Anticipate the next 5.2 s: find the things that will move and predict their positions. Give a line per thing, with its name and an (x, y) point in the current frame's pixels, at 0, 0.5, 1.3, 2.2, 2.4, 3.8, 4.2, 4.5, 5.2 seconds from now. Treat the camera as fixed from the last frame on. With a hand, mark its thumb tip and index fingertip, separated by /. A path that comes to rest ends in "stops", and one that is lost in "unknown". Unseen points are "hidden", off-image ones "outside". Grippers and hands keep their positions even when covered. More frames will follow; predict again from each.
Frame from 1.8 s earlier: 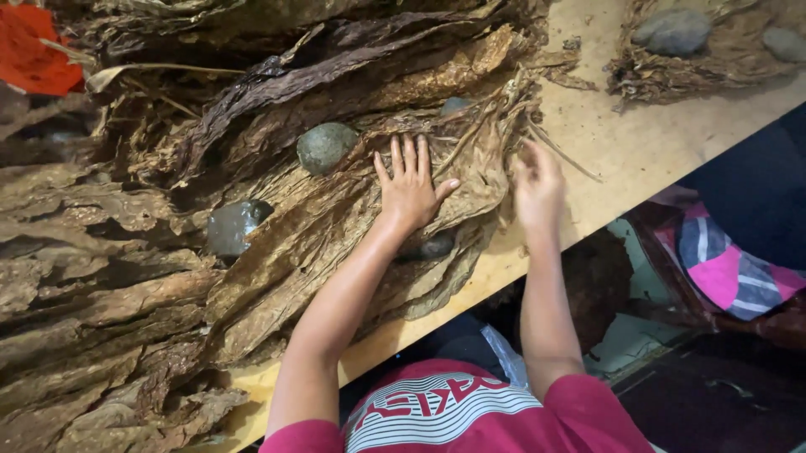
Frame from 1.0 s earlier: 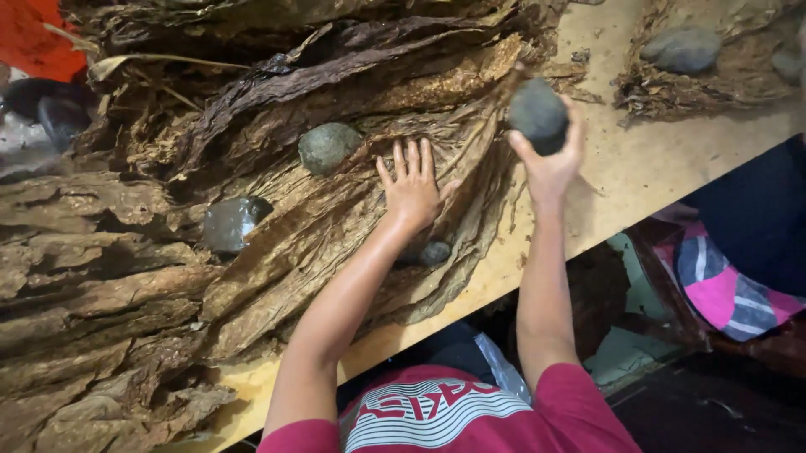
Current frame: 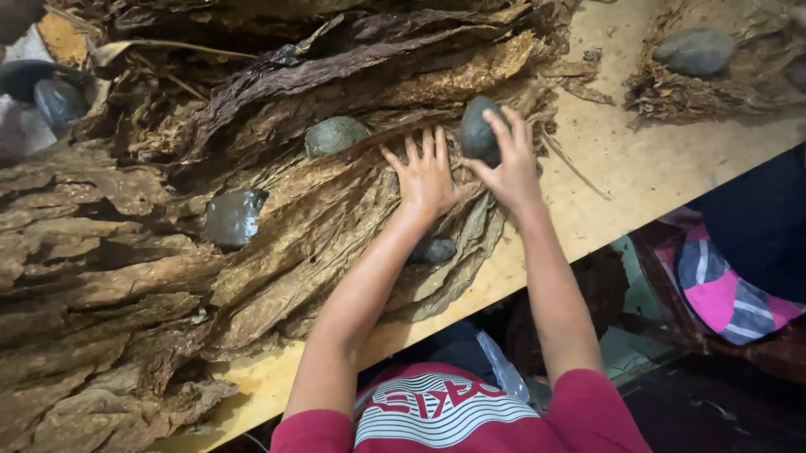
large tan tobacco leaf: (363, 224) (371, 229) (368, 212) (338, 211) (325, 217) (362, 218) (354, 211) (354, 212) (365, 214)
left hand: (470, 188)/(438, 131) (389, 158)/(402, 141) (314, 139)/(286, 136) (241, 154)/(226, 146) unknown
right hand: (465, 164)/(482, 115) (463, 194)/(448, 174) (466, 252)/(457, 253) (411, 257)/(404, 244) (426, 257)/(410, 260) (432, 279)/(425, 277) (437, 244)/(431, 244) (443, 257)/(438, 259) (457, 299)/(453, 300)

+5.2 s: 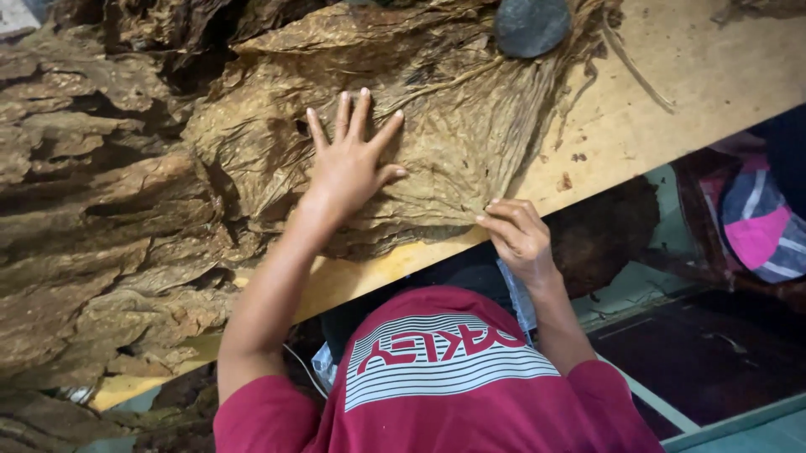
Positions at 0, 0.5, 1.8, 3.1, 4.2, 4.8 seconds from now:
large tan tobacco leaf: (384, 123) (356, 131) (361, 152) (354, 158) (355, 169) (370, 151)
round greenish-gray stone: (349, 15) (349, 15) (349, 15) (342, 39) (491, 104) (485, 107)
oblong dark gray stone: hidden hidden (522, 162) (458, 168) stops
left hand: (409, 175)/(403, 120) (436, 187)/(448, 175) (455, 245)/(469, 214) (464, 248)/(472, 209) (407, 130)/(402, 93) (411, 42)/(400, 11)
right hand: (482, 219)/(478, 220) (481, 186)/(495, 176) (496, 184)/(543, 149) (357, 84)/(334, 0) (474, 131)/(510, 68) (471, 129)/(505, 77)

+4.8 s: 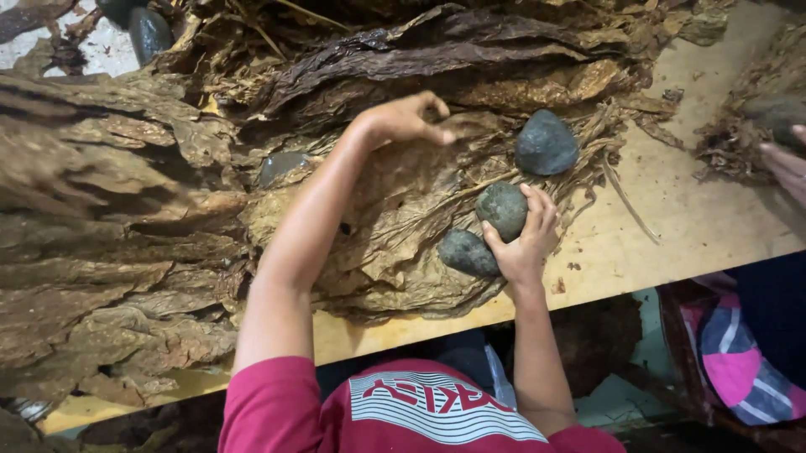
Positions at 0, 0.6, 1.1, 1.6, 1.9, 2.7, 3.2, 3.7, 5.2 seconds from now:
round greenish-gray stone: (501, 209) (501, 213) (509, 214) (509, 214) (509, 214) (503, 214) (481, 181) (416, 121) (411, 129)
left hand: (449, 147)/(444, 121) (430, 93)/(425, 92) (406, 129)/(404, 115) (409, 68)/(388, 65) (408, 66)/(384, 58) (373, 85)/(363, 87) (372, 89)/(365, 80) (375, 87)/(366, 74) (294, 147)/(269, 144)
right hand: (486, 225)/(522, 189) (486, 225)/(521, 191) (387, 245)/(393, 198) (392, 255)/(399, 215) (393, 254)/(399, 215) (483, 235)/(526, 188) (462, 204)/(499, 154) (407, 152)/(420, 95) (348, 309)/(341, 283)

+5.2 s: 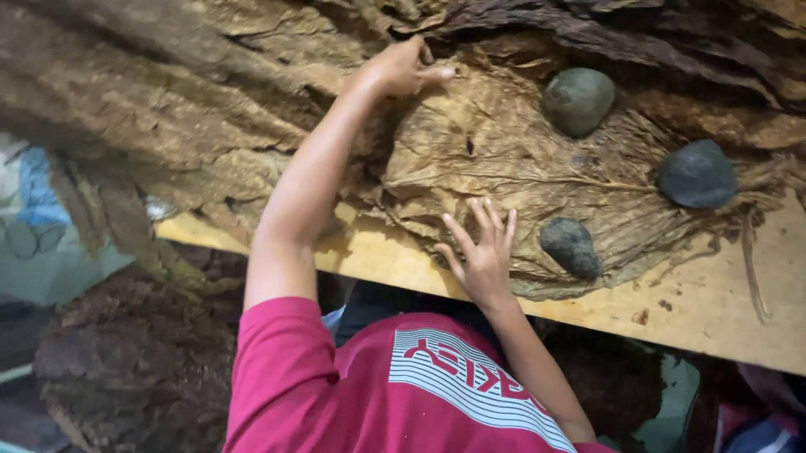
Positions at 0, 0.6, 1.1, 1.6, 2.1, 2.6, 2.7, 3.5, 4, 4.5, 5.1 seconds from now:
large tan tobacco leaf: (491, 174) (495, 174) (495, 163) (480, 156) (491, 163) (492, 158) (493, 159) (485, 168) (473, 184) (467, 178) (460, 175)
left hand: (455, 74)/(429, 64) (472, 70)/(458, 64) (464, 65)/(480, 26) (377, 79)/(377, 77) (437, 76)/(419, 73) (443, 61)/(426, 33) (442, 61)/(429, 29) (410, 203)/(409, 187) (370, 203)/(323, 174) (314, 123)/(306, 120) (284, 122)/(277, 113)
right hand: (438, 242)/(446, 215) (461, 213)/(450, 198) (531, 220)/(530, 207) (427, 227)/(418, 207) (468, 228)/(467, 221) (460, 252)/(447, 240) (460, 271)/(443, 256) (455, 259)/(453, 248) (400, 242)/(406, 181) (390, 259)/(384, 184) (399, 230)/(384, 185)

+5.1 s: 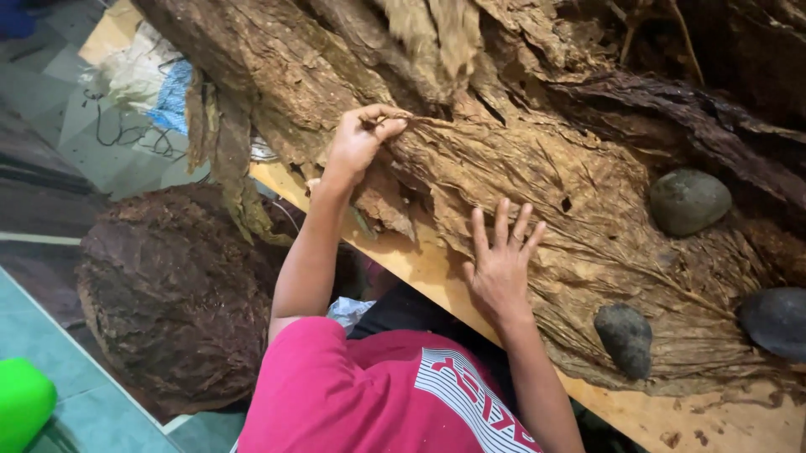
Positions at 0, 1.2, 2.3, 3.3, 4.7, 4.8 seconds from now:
large tan tobacco leaf: (548, 229) (588, 256) (603, 259) (553, 235) (526, 237) (529, 238)
left hand: (406, 120)/(403, 110) (427, 252)/(490, 222) (450, 218)/(451, 211) (386, 138)/(370, 133) (404, 163)/(403, 136) (404, 146)/(410, 134)
right hand: (465, 256)/(471, 210) (447, 279)/(494, 219) (449, 244)/(460, 233) (495, 213)/(521, 194) (393, 219)/(383, 208) (398, 219)/(386, 207)

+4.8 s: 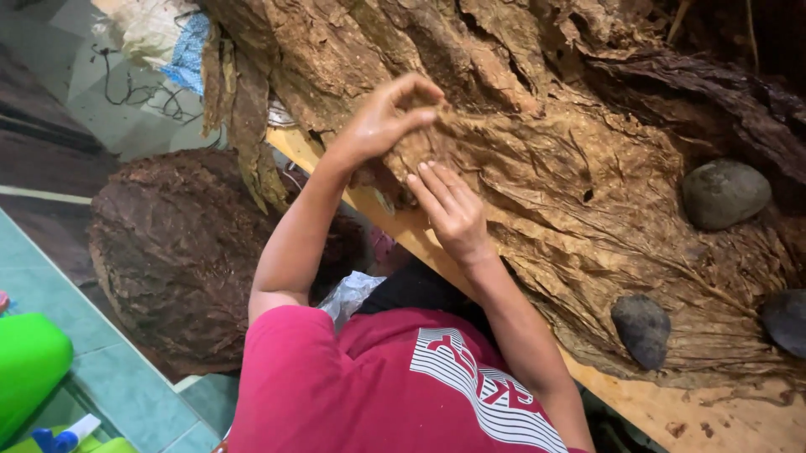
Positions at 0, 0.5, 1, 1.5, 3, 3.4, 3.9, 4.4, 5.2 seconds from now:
large tan tobacco leaf: (560, 220) (560, 215) (565, 215) (568, 219) (599, 218) (599, 219) (605, 217) (619, 240) (621, 241)
left hand: (436, 115)/(442, 104) (434, 100)/(437, 99) (432, 101)/(438, 98) (466, 111)/(458, 91) (593, 81)/(577, 70) (591, 87)/(568, 89) (572, 117)/(572, 99) (587, 185)/(587, 184) (582, 164)/(602, 115)
right hand: (424, 193)/(412, 179) (425, 219)/(424, 201) (449, 232)/(444, 226) (491, 233)/(491, 228) (505, 283)/(496, 259) (527, 250)/(537, 235) (513, 222)/(539, 189) (511, 231)/(528, 219) (517, 225)/(541, 210)

